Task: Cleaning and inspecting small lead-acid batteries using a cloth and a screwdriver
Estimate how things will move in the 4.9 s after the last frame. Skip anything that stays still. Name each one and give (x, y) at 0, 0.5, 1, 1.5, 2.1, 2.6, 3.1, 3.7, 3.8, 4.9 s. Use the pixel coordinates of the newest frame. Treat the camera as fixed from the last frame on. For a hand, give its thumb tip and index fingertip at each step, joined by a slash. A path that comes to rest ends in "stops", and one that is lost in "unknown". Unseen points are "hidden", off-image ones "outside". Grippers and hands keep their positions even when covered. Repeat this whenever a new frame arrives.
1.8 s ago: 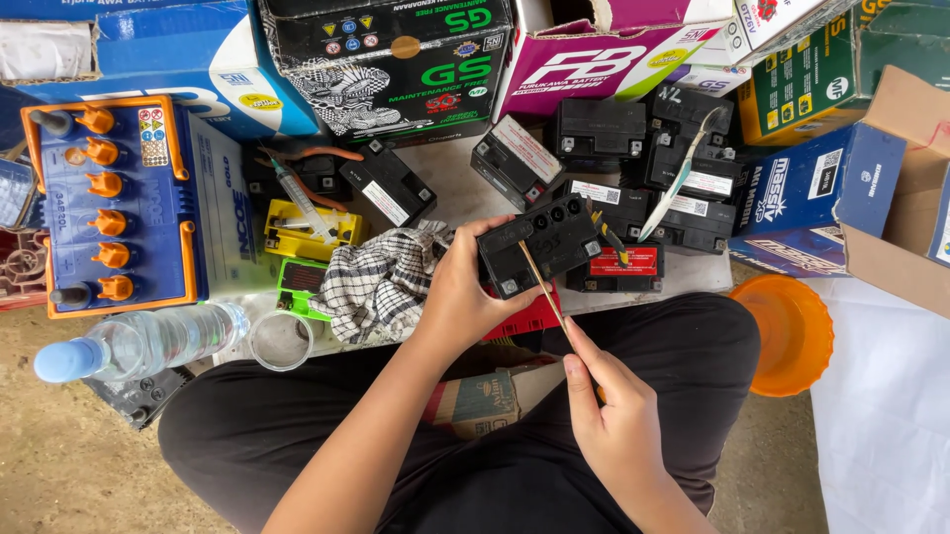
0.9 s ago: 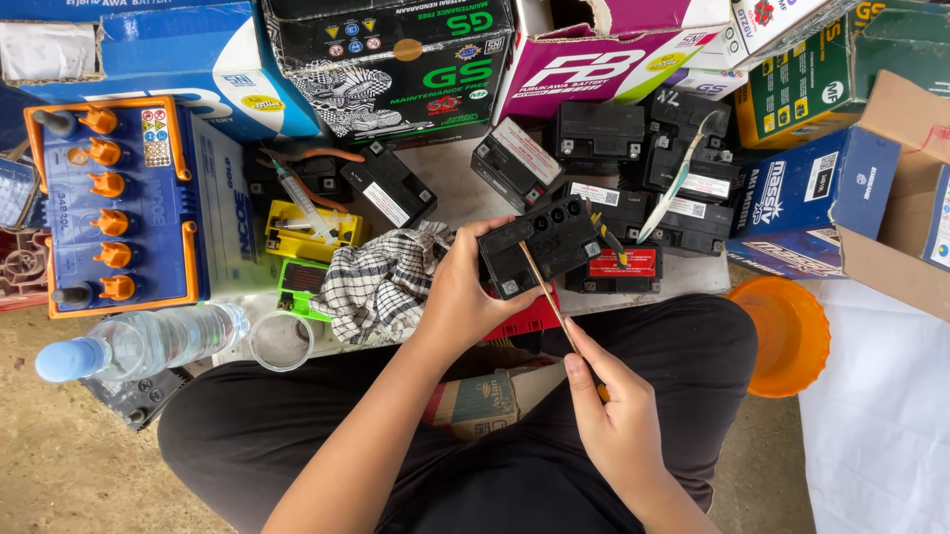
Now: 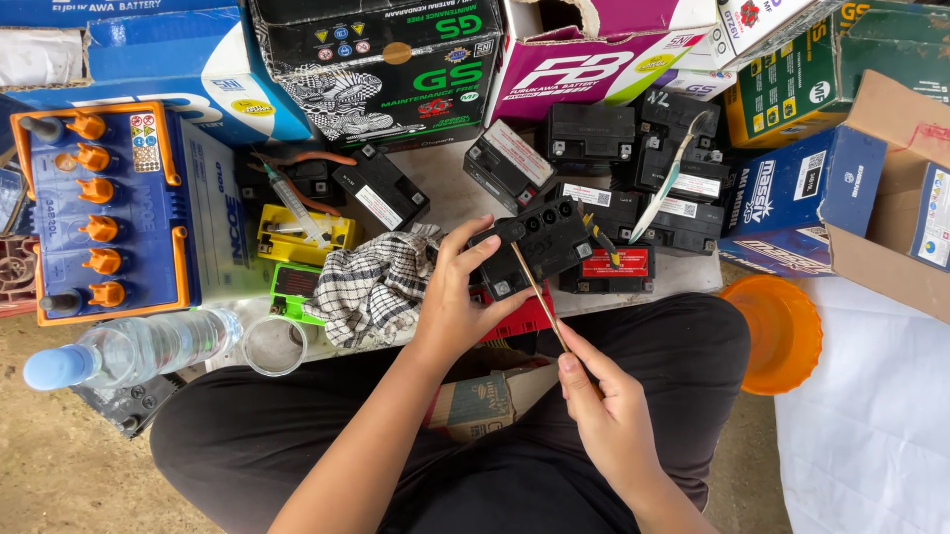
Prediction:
screwdriver with black and orange handle: (557, 328) (549, 330) (553, 327) (557, 330) (545, 335) (551, 330) (540, 313) (575, 206) (581, 199) (543, 160)
small black rubber battery cap: (511, 230) (511, 230) (511, 230) (511, 230) (508, 232) (503, 232) (478, 222) hidden hidden hidden
left hand: (534, 292)/(494, 238) (534, 292)/(492, 240) (531, 291)/(492, 237) (532, 292)/(487, 232) (531, 292)/(483, 241) (491, 275)/(483, 234) (462, 230)/(455, 223) (393, 199)/(387, 172) (392, 204)/(388, 174) (541, 299)/(491, 209)
right hand: (562, 366)/(554, 325) (555, 359)/(535, 322) (563, 353)/(546, 317) (562, 372)/(560, 329) (545, 356)/(531, 320) (552, 356)/(545, 316) (539, 337)/(531, 296) (598, 251)/(589, 207) (603, 245)/(596, 199) (573, 179)/(572, 162)

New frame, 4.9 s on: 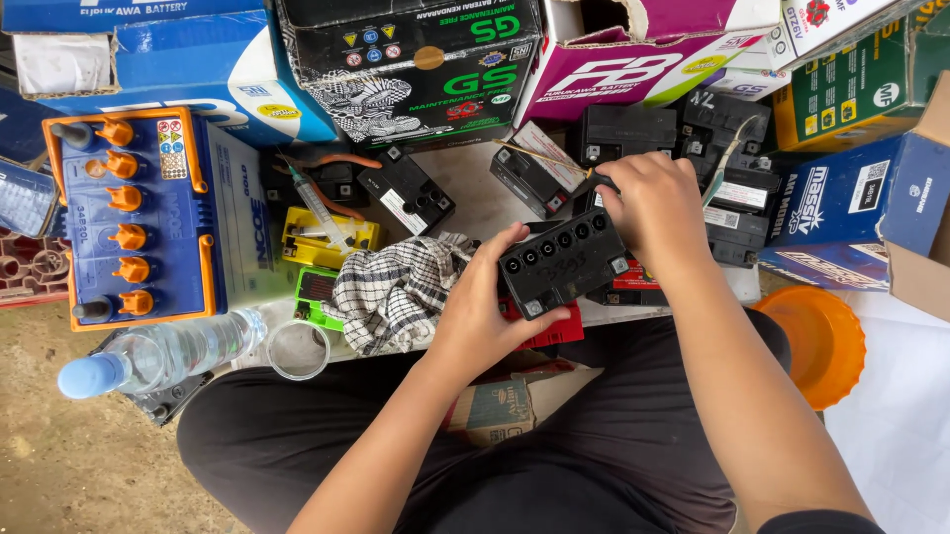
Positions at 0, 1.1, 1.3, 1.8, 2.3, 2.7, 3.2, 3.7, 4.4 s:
small black lead-acid battery with yellow-green label: (564, 264) (719, 344) (773, 366) (892, 424) (856, 369) (848, 362) (828, 348) (829, 349) (839, 354)
screwdriver with black and orange handle: (572, 168) (711, 165) stops
left hand: (566, 316)/(517, 222) (710, 412)/(663, 300) (763, 425)/(722, 317) (849, 427)/(818, 332) (754, 396)/(786, 381) (754, 390)/(786, 378) (757, 358)/(781, 333) (748, 353)/(763, 321) (742, 348)/(760, 322)
right hand: (602, 189)/(602, 171) (740, 386)/(701, 310) (795, 408)/(743, 345) (902, 432)/(909, 415) (834, 357)/(898, 368) (824, 359)/(886, 361) (803, 353)/(859, 347) (802, 349)/(862, 348) (819, 345)/(872, 359)

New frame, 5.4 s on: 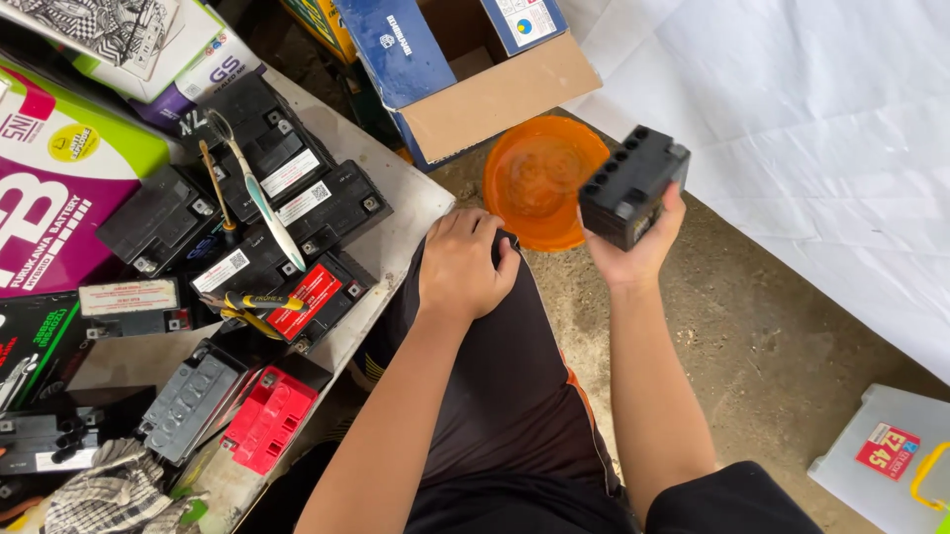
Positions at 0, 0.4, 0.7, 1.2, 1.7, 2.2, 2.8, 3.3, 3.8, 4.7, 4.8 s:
small black lead-acid battery with yellow-green label: (634, 185) (655, 202) (688, 174) (570, 171) (574, 188) (584, 178) (597, 183) (596, 159) (600, 154) (624, 152) (623, 152)
right hand: (681, 182)/(631, 160) (706, 203)/(629, 163) (727, 176)/(696, 149) (549, 189)/(596, 141) (546, 195)/(598, 154) (554, 187)/(613, 154) (565, 188)/(629, 164) (563, 164)/(634, 128) (571, 164)/(639, 119) (586, 147)/(658, 121) (588, 146)/(653, 122)

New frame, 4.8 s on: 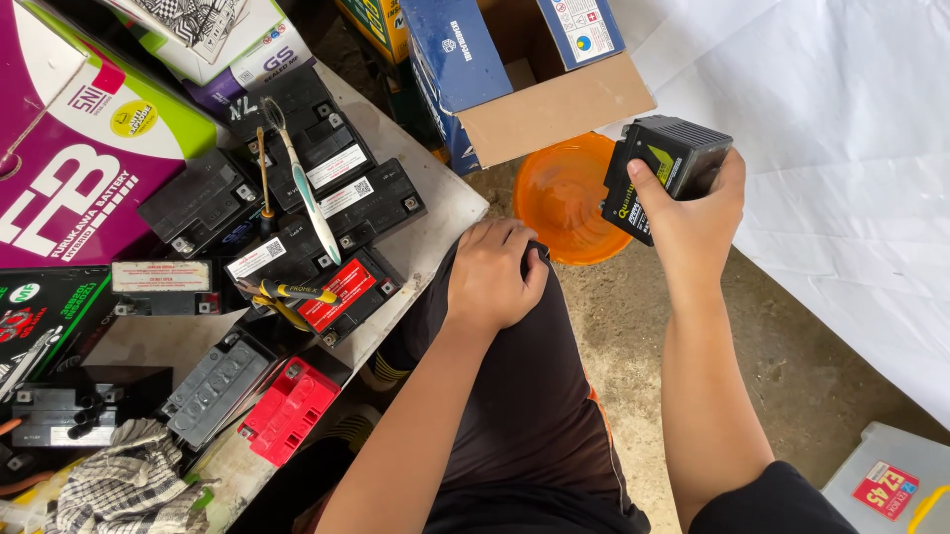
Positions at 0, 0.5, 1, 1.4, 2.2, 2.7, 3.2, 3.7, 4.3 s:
small black lead-acid battery with yellow-green label: (667, 175) (648, 180) (623, 181) (629, 180) (612, 180) (630, 172) (627, 176) (632, 170) (625, 175)
right hand: (631, 166)/(699, 147) (612, 179)/(683, 151) (594, 188)/(660, 149) (601, 185)/(672, 149) (588, 190)/(646, 152) (599, 166)/(666, 140) (597, 171)/(666, 147) (604, 166)/(661, 142) (592, 174)/(659, 147)

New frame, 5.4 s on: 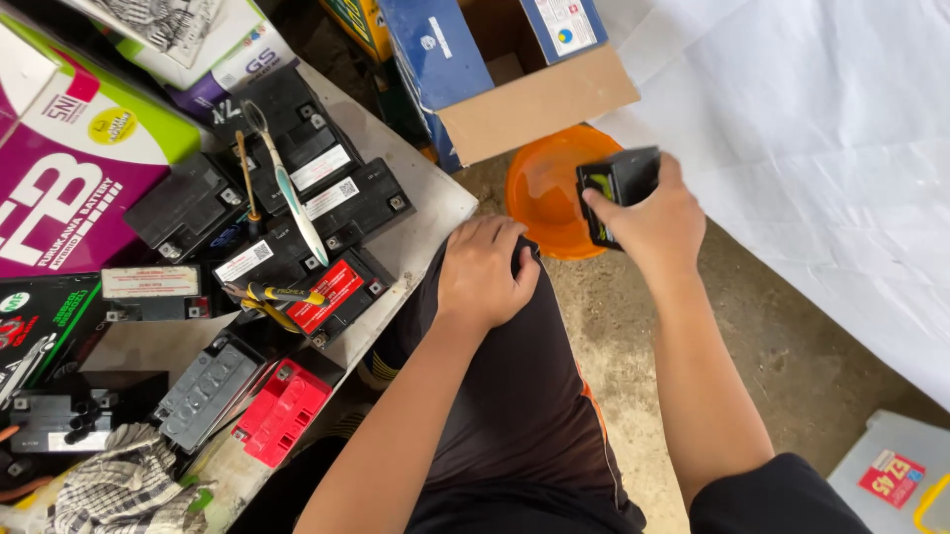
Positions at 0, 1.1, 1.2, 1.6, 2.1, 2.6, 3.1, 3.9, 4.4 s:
small black lead-acid battery with yellow-green label: (617, 191) (664, 156) (633, 164) (659, 157) (673, 157) (646, 188) (625, 193) (682, 154) (659, 174)
left hand: (526, 248)/(523, 225) (532, 229)/(533, 209) (531, 228)/(533, 216) (531, 227)/(534, 219) (528, 225)/(530, 204) (527, 228)/(530, 210) (524, 231)/(528, 218) stops
right hand: (588, 198)/(659, 160) (628, 167)/(716, 120) (602, 174)/(676, 128) (618, 157)/(711, 118) (625, 153)/(723, 108) (609, 182)/(688, 156) (591, 189)/(661, 164) (632, 154)/(734, 105) (625, 178)/(705, 132)

